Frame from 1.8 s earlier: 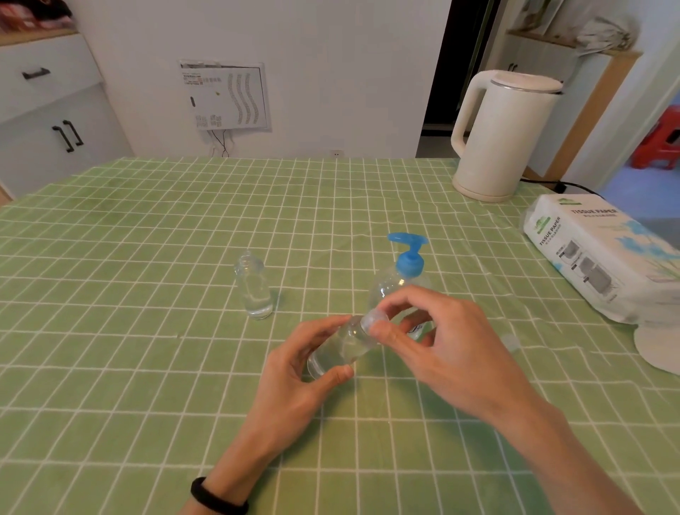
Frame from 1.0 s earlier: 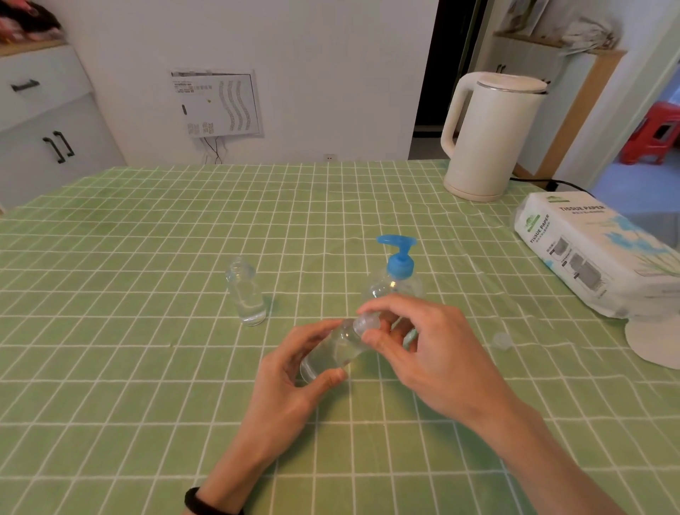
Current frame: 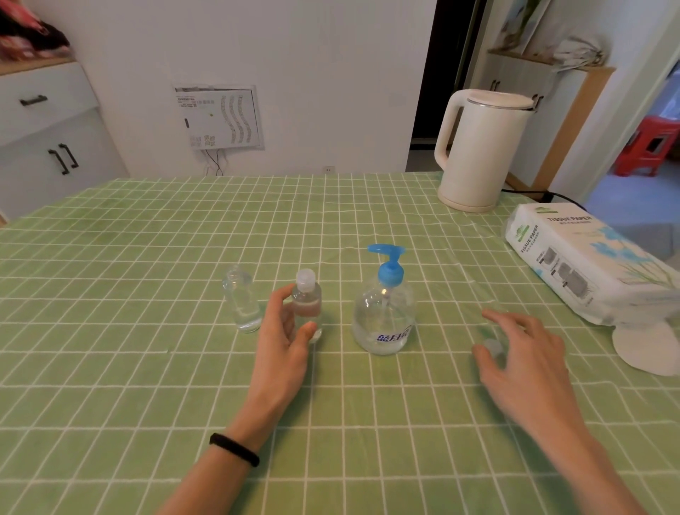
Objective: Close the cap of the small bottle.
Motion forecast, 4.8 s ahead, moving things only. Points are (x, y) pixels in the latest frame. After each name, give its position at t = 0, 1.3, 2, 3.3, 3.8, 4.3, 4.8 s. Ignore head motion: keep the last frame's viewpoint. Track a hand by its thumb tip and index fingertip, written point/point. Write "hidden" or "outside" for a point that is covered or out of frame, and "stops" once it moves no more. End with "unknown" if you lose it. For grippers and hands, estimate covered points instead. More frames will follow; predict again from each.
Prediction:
small clear bottle: (242, 299) (243, 300) (330, 360) (334, 373) (332, 374) (332, 375) (318, 364)
small translucent white cap: (493, 346) (444, 339) (396, 327) (368, 345) (366, 345) (369, 348) (339, 343)
left hand: (309, 324)/(305, 287) (259, 312)/(238, 286) (344, 385)/(335, 338) (347, 397)/(340, 348) (345, 397)/(340, 350) (345, 396)/(339, 349) (329, 388)/(316, 350)
right hand: (473, 350)/(482, 310) (436, 338)/(436, 329) (393, 341)/(390, 319) (366, 352)/(357, 321) (363, 356)/(358, 331) (364, 360)/(361, 344) (349, 351)/(350, 314)

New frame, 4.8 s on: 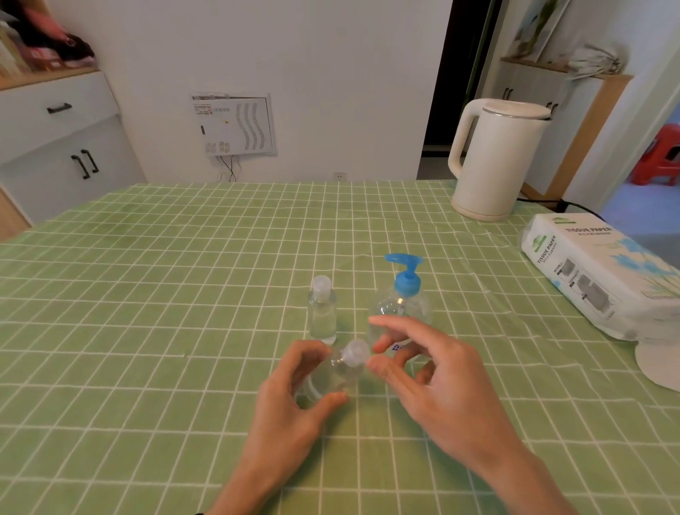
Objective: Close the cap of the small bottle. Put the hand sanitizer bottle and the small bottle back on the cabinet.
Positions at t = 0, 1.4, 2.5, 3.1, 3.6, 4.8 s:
small clear bottle: (322, 313) (327, 312) outside hidden hidden hidden
small clear bottle: (335, 373) (296, 319) outside hidden hidden hidden
small translucent white cap: (321, 286) (325, 286) outside hidden hidden hidden
small translucent white cap: (356, 353) (291, 292) outside hidden hidden hidden
hand sanitizer bottle with blue pump: (401, 311) (399, 313) (282, 470) outside outside hidden
left hand: (344, 397)/(332, 358) (327, 338)/(325, 314) outside unknown
right hand: (367, 361)/(368, 324) (376, 354)/(403, 298) outside/(277, 459) outside outside unknown

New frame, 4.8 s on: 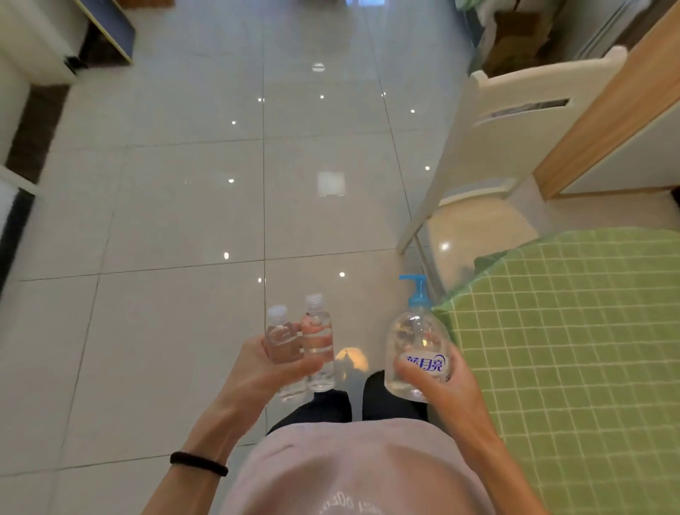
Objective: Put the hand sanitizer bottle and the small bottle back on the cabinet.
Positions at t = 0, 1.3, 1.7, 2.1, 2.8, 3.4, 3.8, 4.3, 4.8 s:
small clear bottle: (319, 347) (331, 163) (315, 95) (333, 34) outside outside outside outside outside
small clear bottle: (285, 356) (305, 170) (290, 98) (311, 35) outside outside outside outside outside
small translucent white cap: (314, 302) (323, 128) (314, 63) (336, 8) outside outside outside outside outside
small translucent white cap: (277, 313) (295, 140) (287, 71) (311, 14) outside outside outside outside outside
hand sanitizer bottle with blue pump: (418, 344) (414, 150) (387, 85) (402, 48) outside outside outside outside outside
left hand: (324, 364)/(322, 334) (342, 172)/(334, 159) (315, 99)/(314, 97) (335, 34)/(335, 37) outside outside outside outside outside
right hand: (397, 374)/(413, 339) (398, 159)/(410, 150) (366, 90)/(388, 88) (385, 61)/(406, 41) (421, 6)/outside outside outside outside outside

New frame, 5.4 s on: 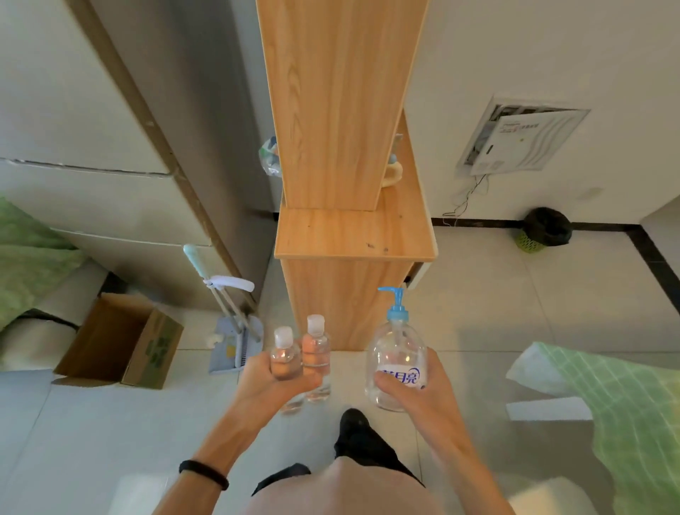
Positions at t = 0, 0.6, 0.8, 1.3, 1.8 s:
small clear bottle: (317, 362) (347, 229) (348, 218) (343, 216) (344, 211)
small clear bottle: (287, 372) (323, 231) (325, 220) stops
small translucent white cap: (316, 324) (350, 214) (351, 206) (345, 208) (345, 202)
small translucent white cap: (284, 337) (322, 217) (325, 207) stops
hand sanitizer bottle with blue pump: (397, 357) (399, 228) (393, 217) stops
left hand: (318, 381)/(312, 369) (353, 245)/(347, 217) (352, 236)/(346, 208) (346, 232)/(343, 208) (346, 226)/(337, 207)
right hand: (378, 385)/(393, 345) (377, 253)/(397, 216) (371, 239)/(395, 204) (367, 230)/(398, 200) (377, 239)/(414, 200)

